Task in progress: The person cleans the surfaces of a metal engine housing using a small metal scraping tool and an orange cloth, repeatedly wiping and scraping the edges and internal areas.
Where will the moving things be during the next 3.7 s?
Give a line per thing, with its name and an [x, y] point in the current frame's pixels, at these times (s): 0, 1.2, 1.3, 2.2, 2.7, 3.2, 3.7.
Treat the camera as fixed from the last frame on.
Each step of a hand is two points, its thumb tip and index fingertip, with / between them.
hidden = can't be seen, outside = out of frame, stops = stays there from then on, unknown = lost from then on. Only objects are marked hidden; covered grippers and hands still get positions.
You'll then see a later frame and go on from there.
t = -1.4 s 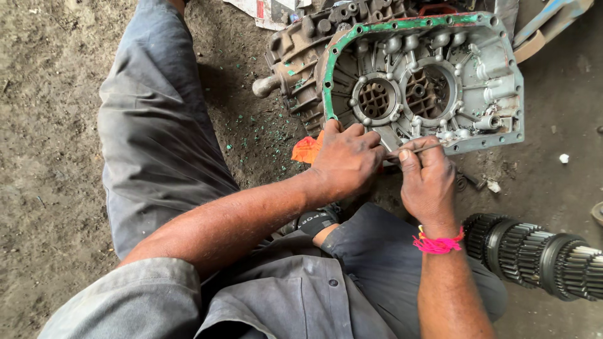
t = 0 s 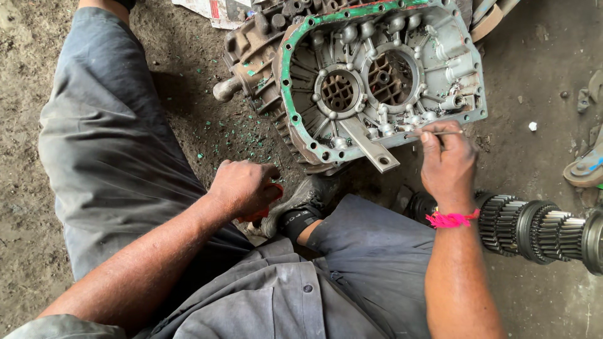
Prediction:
thin metal scraping tool: [439, 133] [436, 127] [436, 126] [436, 120] [436, 128] [433, 135] [470, 156]
right hand: [430, 132]/[429, 131] [436, 123]/[436, 122] [438, 118]/[435, 120] [415, 127]/[421, 121] [403, 134]/[413, 130] [410, 130]/[422, 128] [434, 154]/[446, 154]

